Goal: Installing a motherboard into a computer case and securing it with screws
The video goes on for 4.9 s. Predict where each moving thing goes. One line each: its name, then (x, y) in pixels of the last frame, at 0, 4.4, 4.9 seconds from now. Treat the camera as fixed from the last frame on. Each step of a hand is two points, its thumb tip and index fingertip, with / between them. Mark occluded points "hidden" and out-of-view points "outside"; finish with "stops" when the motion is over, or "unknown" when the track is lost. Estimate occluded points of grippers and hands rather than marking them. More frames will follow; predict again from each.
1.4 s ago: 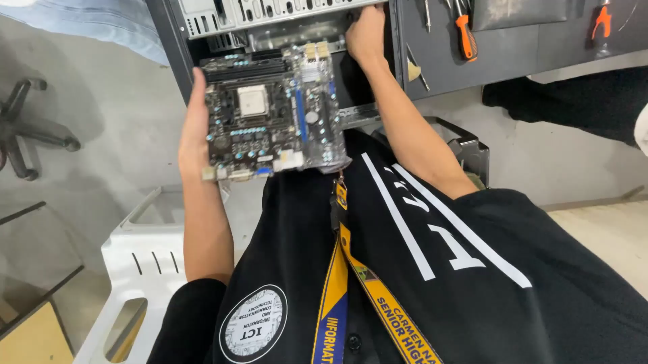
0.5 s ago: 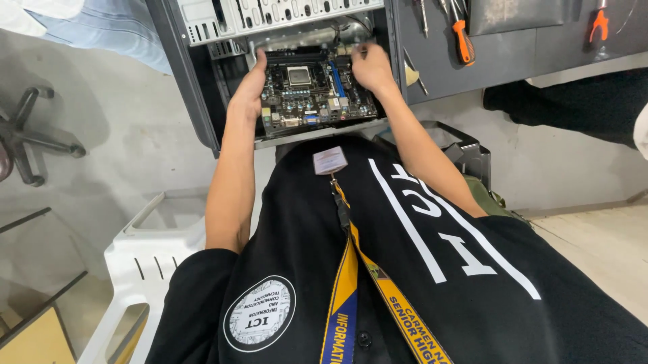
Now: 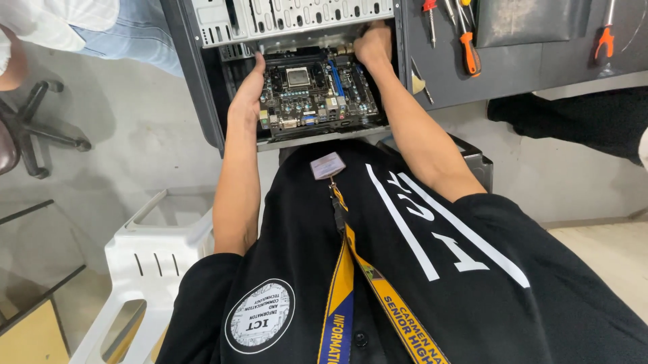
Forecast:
motherboard: (316, 91) (306, 76) (307, 74)
left hand: (259, 50)/(260, 66) (259, 58)/(253, 54) (259, 59)/(249, 57)

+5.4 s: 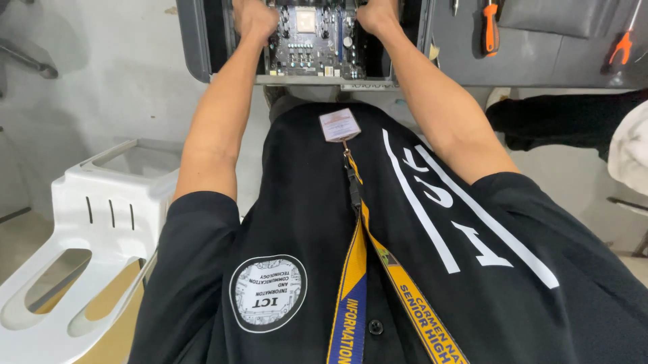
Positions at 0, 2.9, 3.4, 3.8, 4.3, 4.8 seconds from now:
motherboard: (316, 40) (313, 27) (303, 35) (295, 42) (285, 51) (289, 40)
left hand: (271, 9)/(255, 8) (271, 63)/(268, 61) (225, 59)/(235, 62) unknown
right hand: (367, 9)/(371, 6) outside unknown

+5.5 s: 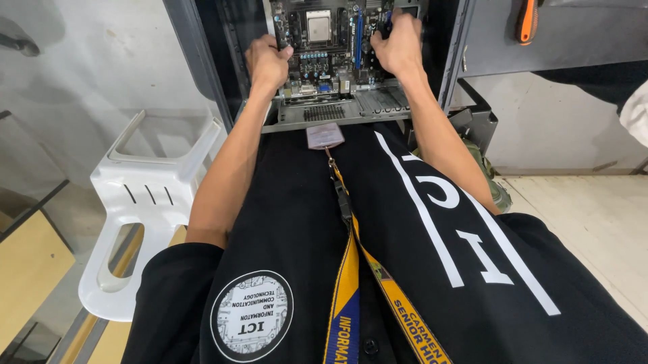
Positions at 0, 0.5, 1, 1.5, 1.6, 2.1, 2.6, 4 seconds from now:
motherboard: (332, 49) (332, 52) (332, 54) (331, 54) (331, 54) (328, 59) (326, 61) (326, 51)
left hand: (288, 48)/(282, 52) (286, 52)/(276, 60) (288, 54)/(278, 60) (285, 57)/(276, 61) (286, 59)/(276, 60) (282, 66)/(271, 60) (275, 78)/(275, 68) (294, 42)/(267, 36)
right hand: (376, 32)/(394, 14) (376, 35)/(385, 32) (375, 39)/(389, 28) (376, 39)/(390, 29) (377, 40)/(390, 32) (370, 45)/(379, 33) (363, 52)/(377, 31) unknown

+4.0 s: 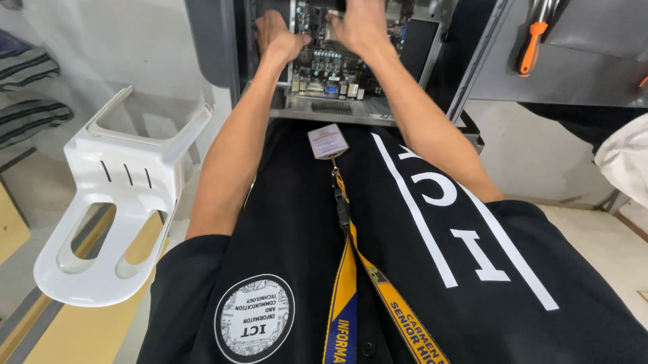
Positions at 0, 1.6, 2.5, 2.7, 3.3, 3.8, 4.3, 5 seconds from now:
motherboard: (339, 51) (342, 54) (339, 51) (338, 54) (350, 39) stops
left hand: (309, 37)/(282, 26) (307, 40)/(284, 51) (305, 42)/(282, 38) (305, 40)/(288, 44) (354, 109)/(359, 67) (350, 124)/(361, 83) (369, 121)/(365, 79) (356, 130)/(364, 79)

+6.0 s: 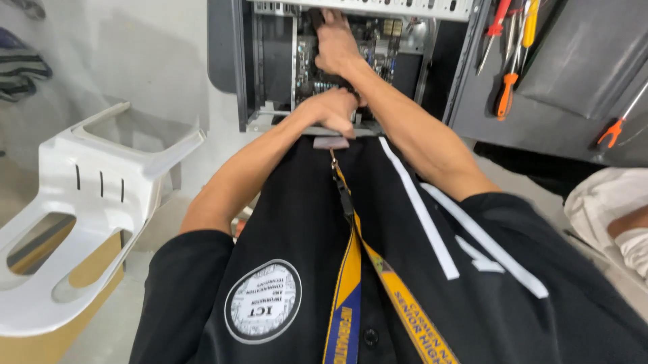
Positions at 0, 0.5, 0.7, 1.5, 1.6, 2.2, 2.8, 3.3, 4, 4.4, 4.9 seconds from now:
motherboard: (342, 66) (339, 71) (336, 75) (335, 75) (336, 75) (338, 75) (334, 77) (334, 77) (342, 71) stops
open computer case: (352, 66) (352, 66) (352, 66) (352, 66) (352, 66) (352, 66) (352, 66) (352, 66) (352, 66) (352, 66) (348, 36)
long orange and black screwdriver: hidden hidden hidden hidden hidden hidden hidden hidden (457, 61) (457, 61) (474, 44)
left hand: (348, 139)/(340, 124) (351, 146)/(365, 98) (347, 145)/(370, 91) (344, 145)/(363, 109) (343, 144)/(362, 109) (344, 145)/(353, 116) (345, 146)/(360, 113) (344, 147)/(358, 115) (360, 145)/(365, 100) (249, 49)/(220, 41) (231, 42)/(229, 54)
right hand: (320, 60)/(314, 17) (325, 52)/(313, 26) (333, 47)/(337, 48) (421, 63)/(401, 54) (451, 62)/(441, 49) (436, 81)/(469, 48) (388, 80)/(388, 82) (383, 87)/(380, 85) (438, 96)/(428, 91) (482, 95)/(477, 89) (468, 82)/(467, 81)

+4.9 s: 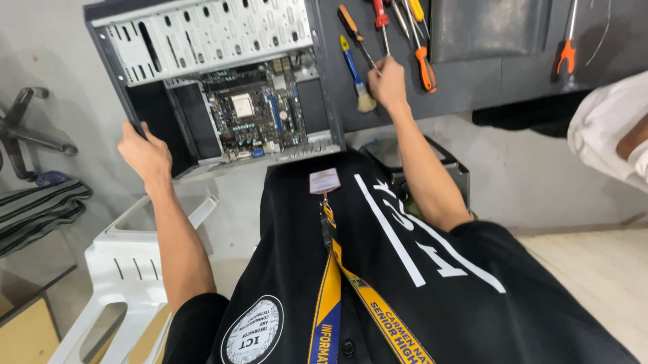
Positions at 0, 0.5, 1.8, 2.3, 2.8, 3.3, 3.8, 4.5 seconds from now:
open computer case: (218, 83) (220, 79) (234, 82) stops
long orange and black screwdriver: (357, 37) (353, 33) (403, 90) (506, 7) (251, 64) (232, 88) (162, 108) (281, 103)
small screw: hidden hidden hidden hidden (219, 88) (211, 97) (188, 89) (265, 81)
left hand: (140, 124)/(142, 134) (153, 118)/(132, 114) unknown
right hand: (376, 70)/(376, 70) (375, 68)/(374, 67) (394, 132)/(392, 132) (499, 31)/(517, 9) (220, 65)/(230, 71) (200, 89)/(210, 91) (138, 92)/(151, 95) (255, 92)/(250, 92)

